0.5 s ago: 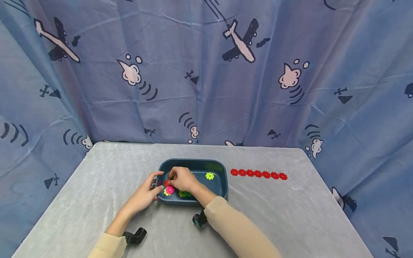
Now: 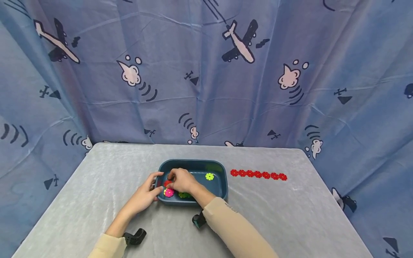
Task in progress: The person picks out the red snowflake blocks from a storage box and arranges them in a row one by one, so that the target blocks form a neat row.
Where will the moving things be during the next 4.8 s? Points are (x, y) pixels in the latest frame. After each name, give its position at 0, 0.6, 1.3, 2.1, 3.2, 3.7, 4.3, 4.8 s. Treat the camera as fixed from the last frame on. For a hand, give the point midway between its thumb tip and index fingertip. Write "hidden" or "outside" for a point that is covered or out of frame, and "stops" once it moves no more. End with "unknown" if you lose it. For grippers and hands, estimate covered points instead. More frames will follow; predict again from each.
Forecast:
red snowflake block: (167, 184) (168, 185) (168, 185) (169, 186) (170, 182) (175, 177) (192, 173) (216, 170)
right hand: (175, 182) (175, 183) (175, 184) (177, 185) (177, 181) (184, 176) (201, 172) (225, 169)

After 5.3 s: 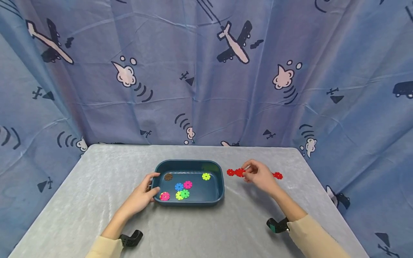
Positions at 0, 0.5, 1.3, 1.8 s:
red snowflake block: (240, 172) (267, 170) (287, 175) (286, 176)
right hand: (250, 171) (276, 168) (296, 173) (296, 174)

